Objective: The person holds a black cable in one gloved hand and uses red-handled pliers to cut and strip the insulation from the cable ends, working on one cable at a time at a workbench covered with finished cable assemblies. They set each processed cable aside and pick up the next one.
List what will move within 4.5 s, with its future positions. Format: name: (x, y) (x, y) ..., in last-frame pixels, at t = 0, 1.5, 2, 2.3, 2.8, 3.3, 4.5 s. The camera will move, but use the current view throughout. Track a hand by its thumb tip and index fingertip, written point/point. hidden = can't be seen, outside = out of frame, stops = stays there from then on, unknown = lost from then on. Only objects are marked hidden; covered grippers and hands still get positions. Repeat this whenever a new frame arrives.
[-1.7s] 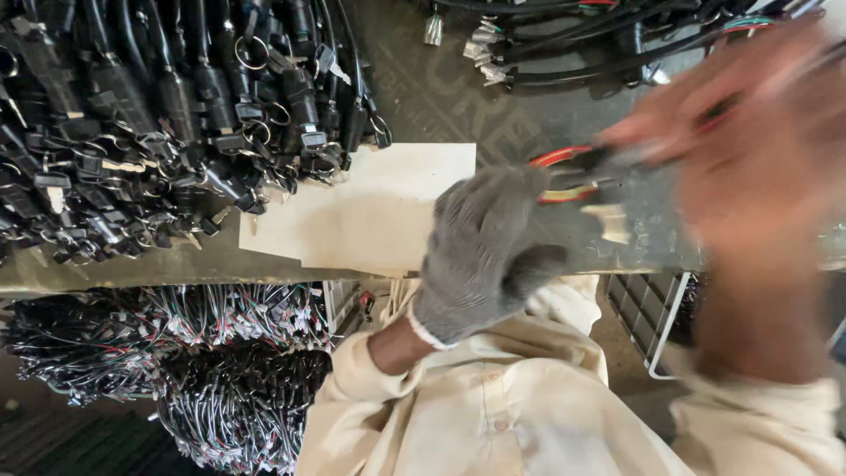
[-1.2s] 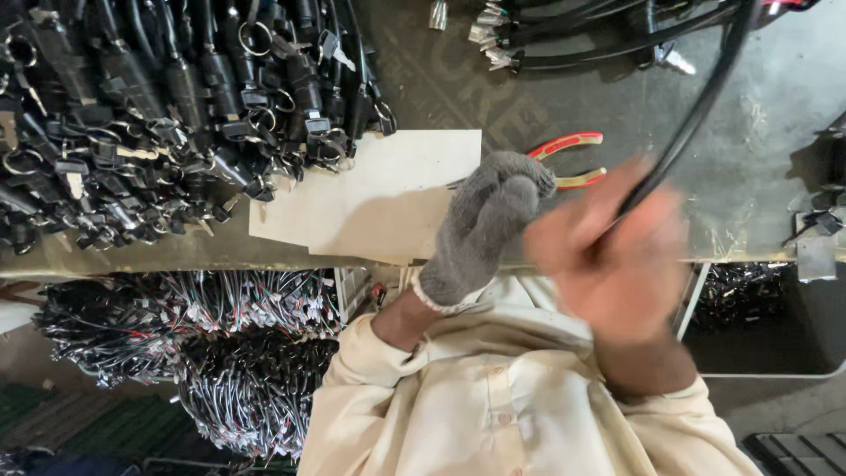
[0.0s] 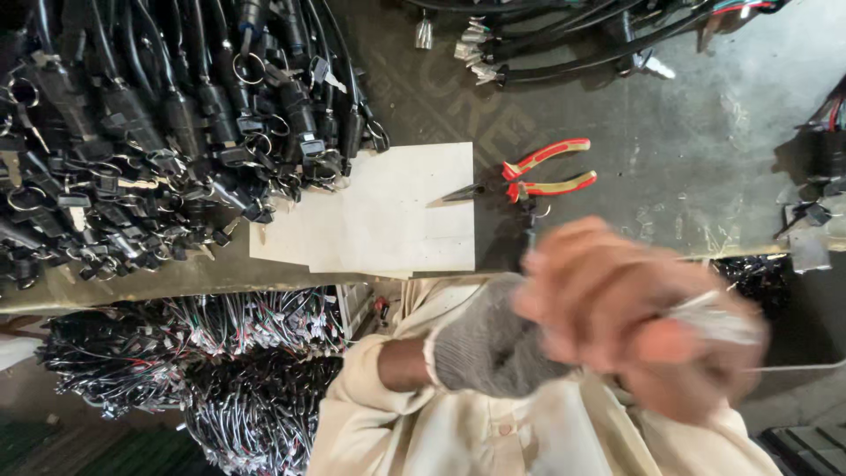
red-handled pliers: (526, 178) (526, 178) (526, 178) (526, 178) (526, 178) (526, 178) (522, 229)
black cable with key switch: (582, 317) (360, 242) (385, 219) (407, 187) (392, 210) (476, 144) (558, 184)
left hand: (589, 368)/(594, 348) (499, 239)/(477, 212) (488, 226)/(439, 166) (495, 255)/(462, 198) (506, 280)/(516, 240) (503, 232)/(513, 197) (491, 287)/(494, 224)
right hand: (603, 346)/(579, 340) (514, 239)/(505, 201) (526, 238)/(503, 197) (519, 238)/(507, 213) (499, 259)/(495, 264) (523, 241)/(528, 200) (483, 218)/(532, 209)

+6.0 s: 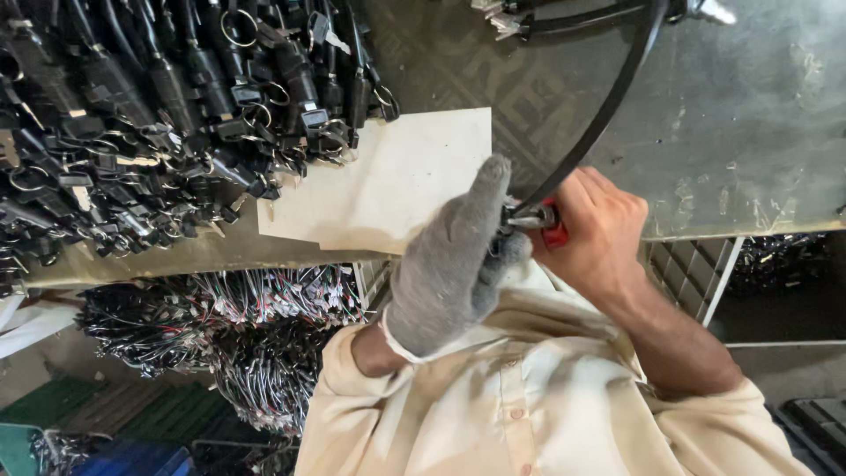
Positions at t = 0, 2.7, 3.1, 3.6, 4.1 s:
red-handled pliers: (545, 219) (568, 141) stops
black cable with key switch: hidden hidden (558, 18) (651, 196) (647, 266)
black cable with key switch: hidden hidden (513, 18) (549, 20) (549, 20)
black cable with key switch: hidden hidden (488, 56) (530, 47) (530, 47)
left hand: (525, 243)/(496, 172) (519, 211)/(515, 156) (555, 216)/(555, 156) (636, 240)/(611, 141) (527, 200)/(540, 202)
right hand: (523, 212)/(544, 191) outside (534, 40)/(534, 8) outside (622, 344)/(586, 298)

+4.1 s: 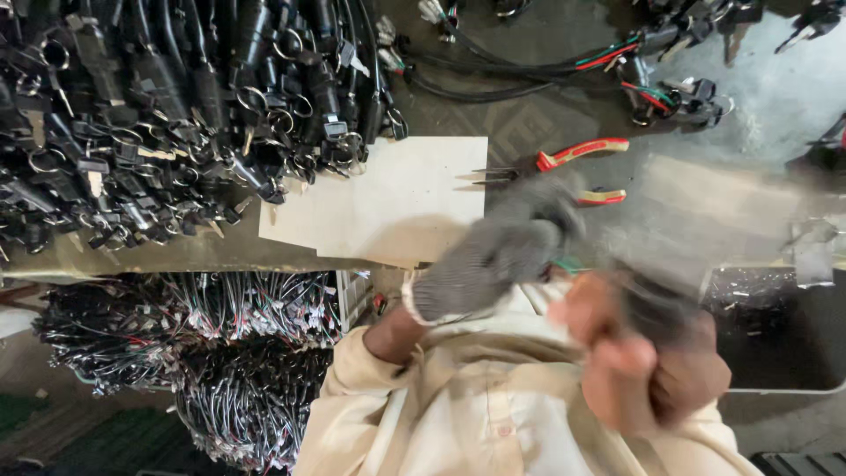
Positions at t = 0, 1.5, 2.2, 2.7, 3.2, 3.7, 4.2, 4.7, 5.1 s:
red-handled pliers: (558, 169) (558, 169) (558, 169) (558, 169) (558, 169) (558, 169) (544, 182) (530, 232) (528, 234)
black cable with key switch: (615, 284) (543, 161) (372, 238) (408, 182) (386, 179) (457, 134) (514, 117) (569, 154) (572, 162)
left hand: (512, 226)/(524, 230) (486, 222)/(511, 210) (484, 235)/(467, 204) (497, 234)/(497, 195) (499, 260)/(506, 219) (495, 238)/(503, 225) (469, 215)/(481, 187) (472, 244)/(480, 188) (474, 250)/(482, 195)
right hand: (589, 334)/(561, 298) (728, 160)/(704, 113) (513, 233)/(512, 197) (515, 235)/(507, 215) (494, 255)/(492, 252) (496, 251)/(488, 217) (526, 205)/(566, 159) (515, 225)/(524, 204) (496, 227)/(526, 208)

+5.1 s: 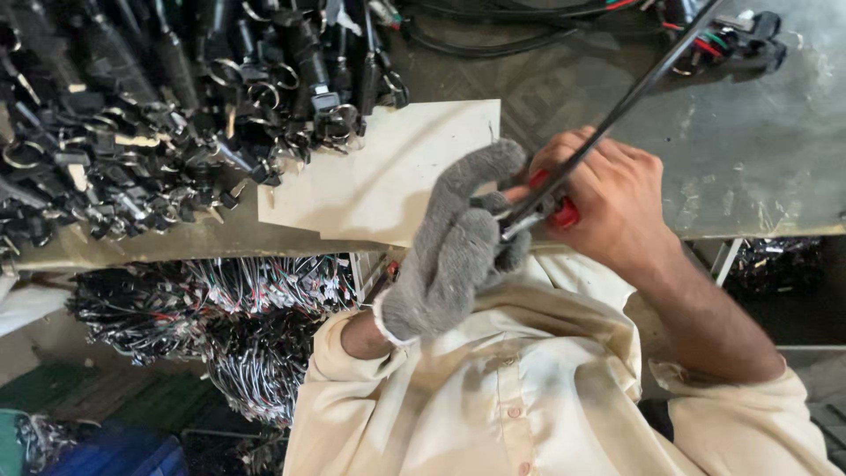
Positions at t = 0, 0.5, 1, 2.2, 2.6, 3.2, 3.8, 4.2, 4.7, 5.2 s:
red-handled pliers: (555, 208) (545, 203) (548, 219) (561, 129) stops
black cable with key switch: (611, 122) (568, 100) (613, 111) hidden hidden hidden hidden hidden hidden hidden
black cable with key switch: (555, 13) (555, 13) (555, 13) (555, 13) (555, 13) outside (513, 111) (465, 279) (439, 212) (649, 337)
left hand: (494, 230)/(502, 165) (515, 240)/(493, 159) (493, 228)/(488, 183) (120, 59)/outside (484, 186)/(463, 120) (532, 212)/(536, 164) (524, 241)/(534, 217) (492, 191)/(506, 172) (455, 223)/(469, 182) (592, 345)/(596, 336)
right hand: (517, 197)/(551, 176) (534, 213)/(538, 168) (543, 222)/(549, 185) (573, 85)/(602, 24) (674, 21)/outside (698, 27)/outside (553, 167)/(519, 161) (516, 337)/(503, 330) (479, 247)/(490, 219) outside/(776, 307)

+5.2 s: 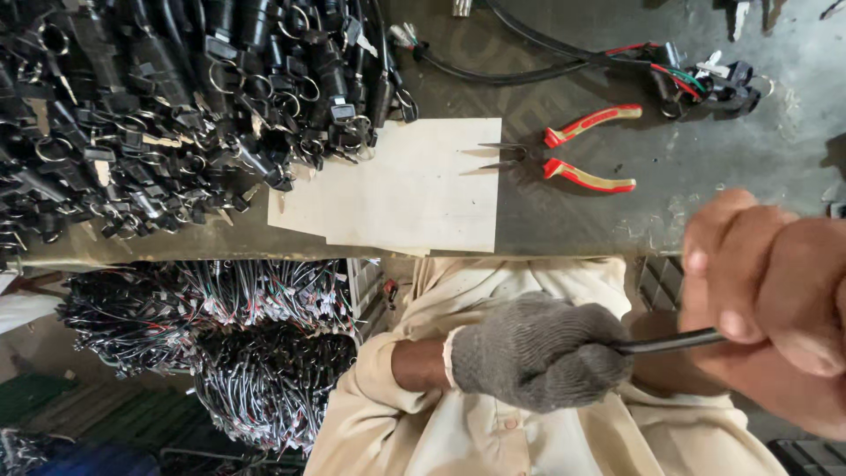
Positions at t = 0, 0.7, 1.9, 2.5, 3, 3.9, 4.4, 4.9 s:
red-handled pliers: (562, 152) (562, 152) (562, 152) (562, 152) (562, 170) (566, 218) (553, 227) (538, 233)
black cable with key switch: (661, 344) (392, 202) (449, 129) (517, 114) (526, 107) (643, 167) (607, 120) (593, 118)
left hand: (595, 365)/(599, 356) (502, 220)/(493, 196) (536, 251)/(545, 211) (520, 221)/(527, 210) (480, 199)/(494, 178) (510, 281)/(512, 198) (499, 235)/(493, 183) (503, 235)/(501, 175)
right hand: outside/(784, 318) (534, 229)/(516, 202) (534, 239)/(513, 227) (526, 242)/(511, 202) (536, 199)/(575, 140) (522, 212)/(563, 191) (550, 229)/(562, 200) (514, 248)/(541, 215)

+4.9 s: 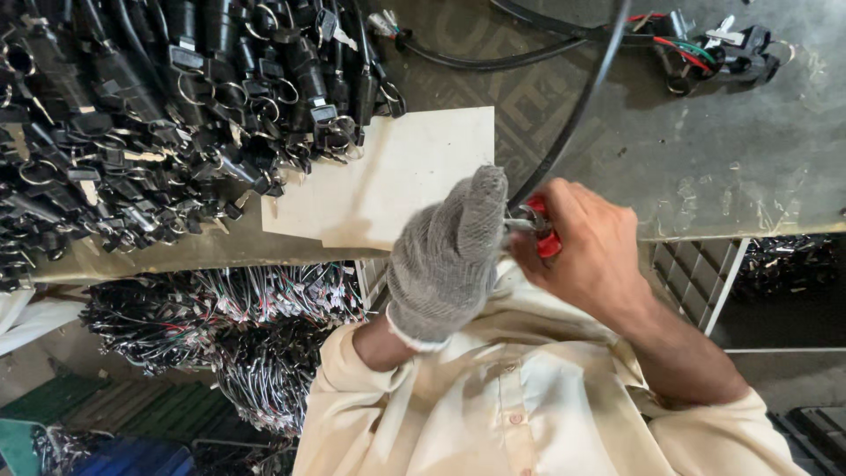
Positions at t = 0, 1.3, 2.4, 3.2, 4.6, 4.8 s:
red-handled pliers: (535, 225) (554, 146) stops
black cable with key switch: (575, 30) outside (476, 230) (623, 285) (377, 153) (456, 105)
left hand: (498, 230)/(489, 169) (462, 147)/(415, 72) (373, 231)/(425, 224) (577, 293)/(572, 284) (526, 213)/(498, 166) (508, 213)/(500, 173)
right hand: (513, 240)/(539, 205) (666, 22)/(675, 2) (482, 267)/(468, 247) outside/(783, 301) (537, 215)/(534, 173) (535, 213)/(529, 174)

